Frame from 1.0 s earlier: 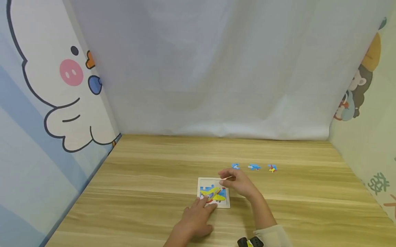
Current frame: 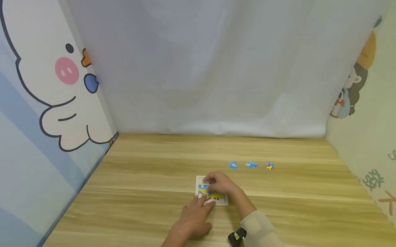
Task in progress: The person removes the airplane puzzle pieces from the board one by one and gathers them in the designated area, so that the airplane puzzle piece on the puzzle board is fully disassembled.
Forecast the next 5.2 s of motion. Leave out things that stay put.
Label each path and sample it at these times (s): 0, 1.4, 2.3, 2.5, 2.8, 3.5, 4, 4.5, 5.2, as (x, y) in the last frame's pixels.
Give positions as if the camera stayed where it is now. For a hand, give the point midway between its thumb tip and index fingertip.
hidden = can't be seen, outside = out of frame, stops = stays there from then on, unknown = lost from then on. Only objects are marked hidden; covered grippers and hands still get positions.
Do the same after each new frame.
thin wooden toothpick: (210, 183) hidden (209, 183) (210, 180) (211, 180) (216, 180) (223, 177) (233, 176) (242, 174)
blue puzzle piece with yellow lower edge: (203, 189) (203, 189) (203, 187) (204, 186) (204, 186) (210, 184) (218, 182) (226, 181) (236, 178)
right hand: (203, 182) (203, 184) (203, 181) (205, 180) (205, 180) (211, 179) (217, 177) (225, 175) (234, 173)

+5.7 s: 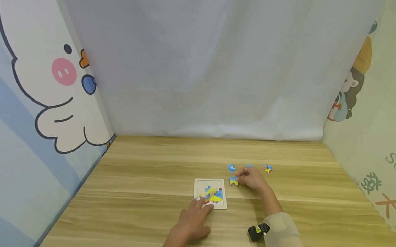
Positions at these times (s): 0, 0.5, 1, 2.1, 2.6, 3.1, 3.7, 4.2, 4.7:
thin wooden toothpick: (240, 176) (240, 176) (241, 175) (217, 180) hidden hidden hidden (212, 185) (215, 179)
right hand: (233, 175) (233, 174) (232, 173) (210, 178) (207, 185) (207, 187) (208, 186) (208, 184) (210, 179)

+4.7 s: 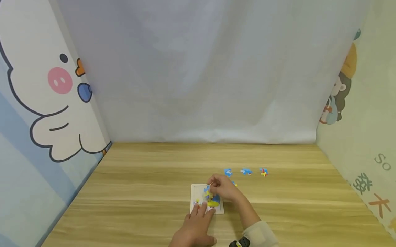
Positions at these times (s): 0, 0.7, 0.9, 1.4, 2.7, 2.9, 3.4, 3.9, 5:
thin wooden toothpick: (212, 183) (219, 182) (224, 182) (237, 179) (253, 177) (254, 178) (251, 177) (241, 178) hidden
yellow and blue fuselage puzzle piece: (208, 191) (213, 190) (219, 190) (233, 187) (249, 183) stops
right hand: (206, 183) (212, 182) (217, 181) (229, 178) (245, 175) (244, 175) (240, 174) (230, 176) (214, 193)

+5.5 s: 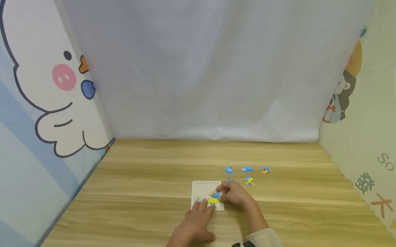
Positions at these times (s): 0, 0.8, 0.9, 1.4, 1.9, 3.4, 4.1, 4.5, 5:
thin wooden toothpick: hidden (221, 189) (221, 188) (223, 186) (229, 186) (249, 184) (267, 181) (274, 179) (276, 178)
blue puzzle piece with red and yellow markings: (215, 194) (215, 194) (214, 194) (216, 193) (222, 192) (242, 190) (259, 186) (265, 184) (267, 182)
right hand: (215, 191) (215, 189) (215, 188) (216, 187) (221, 186) (240, 183) (256, 179) (262, 177) (264, 176)

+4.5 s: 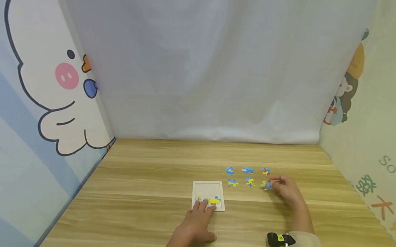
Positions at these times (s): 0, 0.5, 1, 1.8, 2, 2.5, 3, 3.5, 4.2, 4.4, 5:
thin wooden toothpick: (275, 180) (277, 179) (278, 180) (277, 180) (278, 180) (272, 182) (248, 180) (223, 177) (205, 188) (205, 189) hidden
right hand: (263, 178) (265, 177) (266, 178) (266, 177) (266, 177) (259, 179) (237, 178) (214, 176) (200, 185) (200, 187) (198, 192)

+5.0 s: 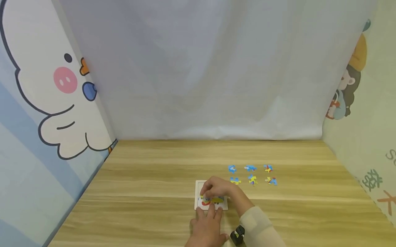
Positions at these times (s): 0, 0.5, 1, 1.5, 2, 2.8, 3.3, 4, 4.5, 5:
thin wooden toothpick: hidden hidden (206, 188) (210, 186) (220, 185) (240, 186) (240, 188) (239, 189) (240, 187) (234, 182)
white puzzle piece with red airplane nose: (202, 202) (202, 200) (203, 195) (206, 194) (217, 194) (235, 193) stops
right hand: (201, 192) (201, 191) (202, 187) (205, 186) (215, 183) (231, 183) (233, 186) (233, 186) (233, 184) (226, 180)

